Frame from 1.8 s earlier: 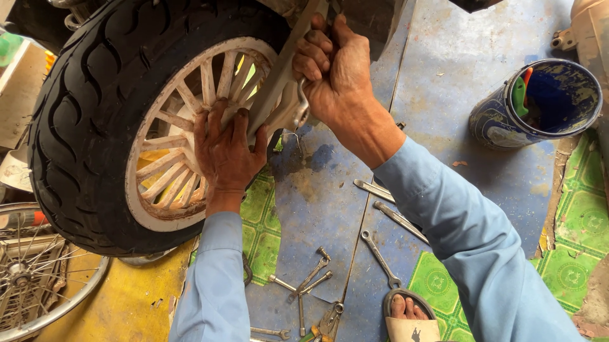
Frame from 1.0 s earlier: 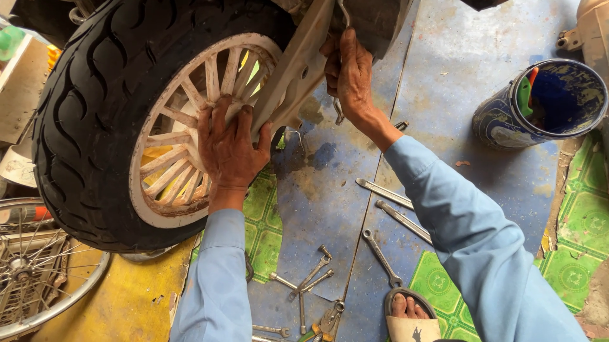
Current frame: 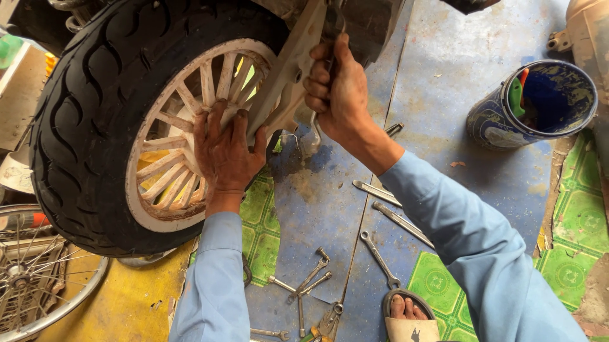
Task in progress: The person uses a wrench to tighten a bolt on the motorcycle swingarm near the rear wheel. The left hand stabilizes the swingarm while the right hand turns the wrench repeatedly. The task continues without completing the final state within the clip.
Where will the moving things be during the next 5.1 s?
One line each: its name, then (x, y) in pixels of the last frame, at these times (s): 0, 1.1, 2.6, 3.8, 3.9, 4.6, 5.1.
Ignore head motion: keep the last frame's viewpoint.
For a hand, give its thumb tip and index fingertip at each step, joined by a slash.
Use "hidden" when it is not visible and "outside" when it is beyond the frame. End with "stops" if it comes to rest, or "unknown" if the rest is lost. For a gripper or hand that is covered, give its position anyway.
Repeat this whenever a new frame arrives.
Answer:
silver offset ring wrench: (326, 76) (314, 61) (340, 62) (337, 66) (337, 62) (316, 62) (333, 70)
right hand: (345, 35)/(320, 58) (338, 17)/(311, 28) (347, 37)/(325, 63) (345, 41)/(323, 63) (345, 38)/(322, 59) (337, 21)/(313, 36) (345, 37)/(322, 65)

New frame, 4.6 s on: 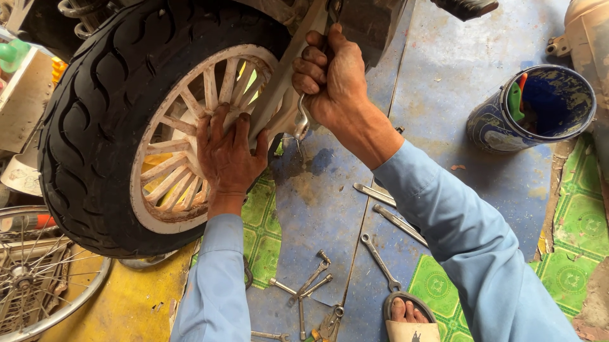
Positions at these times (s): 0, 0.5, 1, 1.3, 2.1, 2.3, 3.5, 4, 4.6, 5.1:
silver offset ring wrench: (318, 66) (334, 75) (339, 68) (316, 64) (339, 72) (341, 69) (336, 73) (337, 70) (321, 69) (335, 73)
right hand: (339, 27)/(315, 41) (347, 42)/(324, 69) (346, 40)/(324, 66) (337, 24)/(317, 37) (350, 47)/(326, 69) (351, 45)/(327, 65) (345, 42)/(322, 68) (347, 41)/(324, 67) (345, 25)/(319, 40) (348, 43)/(325, 71)

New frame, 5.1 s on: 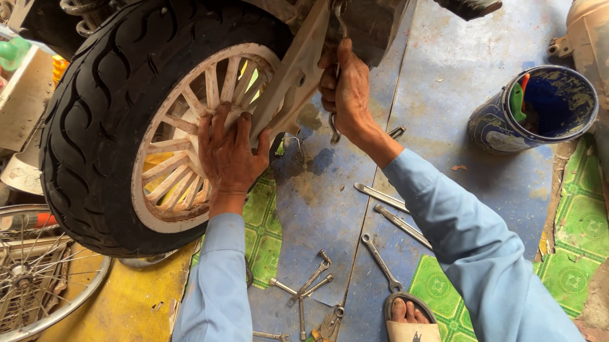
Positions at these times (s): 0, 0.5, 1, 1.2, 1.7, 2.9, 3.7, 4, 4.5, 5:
silver offset ring wrench: (337, 72) (326, 74) (322, 72) (328, 79) (340, 66) (333, 76) (334, 71) (315, 68) (325, 75) (340, 69)
right hand: (350, 42)/(326, 71) (344, 37)/(317, 64) (348, 25)/(321, 43) (348, 41)/(322, 67) (349, 43)/(326, 67) (353, 37)/(328, 64) (344, 40)/(321, 68) (338, 25)/(312, 42) (346, 38)/(318, 63) (353, 43)/(329, 71)

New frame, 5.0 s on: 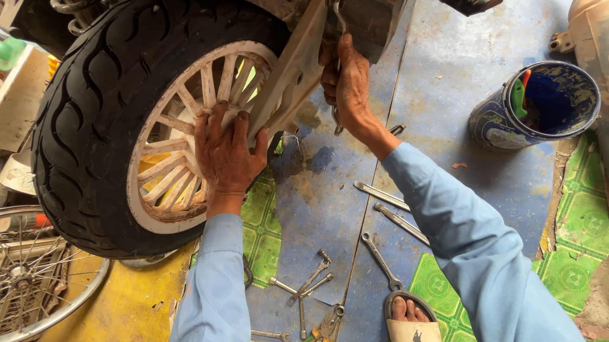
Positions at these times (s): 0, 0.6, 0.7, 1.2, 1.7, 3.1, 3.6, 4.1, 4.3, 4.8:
silver offset ring wrench: (339, 66) (316, 66) (314, 63) (322, 72) (337, 67) (325, 76) (339, 62) (320, 72) (315, 63) (323, 77)
right hand: (351, 40)/(328, 68) (338, 22)/(313, 42) (338, 20)/(311, 36) (346, 31)/(320, 54) (348, 41)/(325, 68) (345, 38)/(320, 64) (349, 39)/(326, 64) (343, 26)/(318, 48) (338, 19)/(313, 35) (345, 32)/(321, 55)

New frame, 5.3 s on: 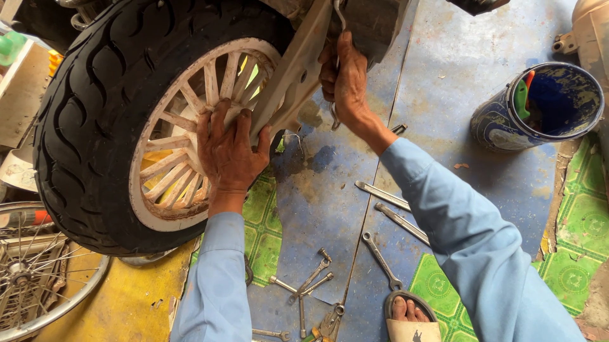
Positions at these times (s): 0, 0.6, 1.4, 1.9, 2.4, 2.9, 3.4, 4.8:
silver offset ring wrench: (339, 63) (317, 61) (327, 75) (341, 61) (325, 72) (318, 66) (340, 64) (325, 70)
right hand: (350, 37)/(326, 63) (340, 17)/(317, 33) (348, 34)/(322, 61) (351, 39)/(330, 65) (347, 28)/(323, 56) (347, 17)/(321, 39) (352, 38)/(328, 66) (351, 25)/(325, 53)

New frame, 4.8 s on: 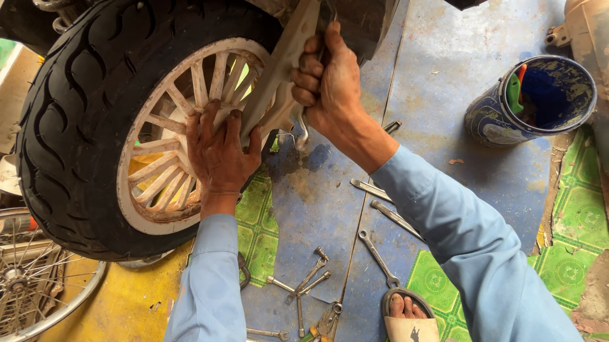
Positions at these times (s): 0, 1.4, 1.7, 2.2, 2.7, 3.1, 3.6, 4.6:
silver offset ring wrench: (316, 68) (307, 61) (319, 72) (331, 58) (316, 68) (309, 63) (328, 66) (323, 68)
right hand: (341, 22)/(315, 52) (332, 13)/(309, 35) (342, 25)/(317, 56) (340, 34)/(323, 64) (340, 20)/(316, 55) (334, 13)/(311, 40) (343, 32)/(323, 65) (339, 27)/(320, 64)

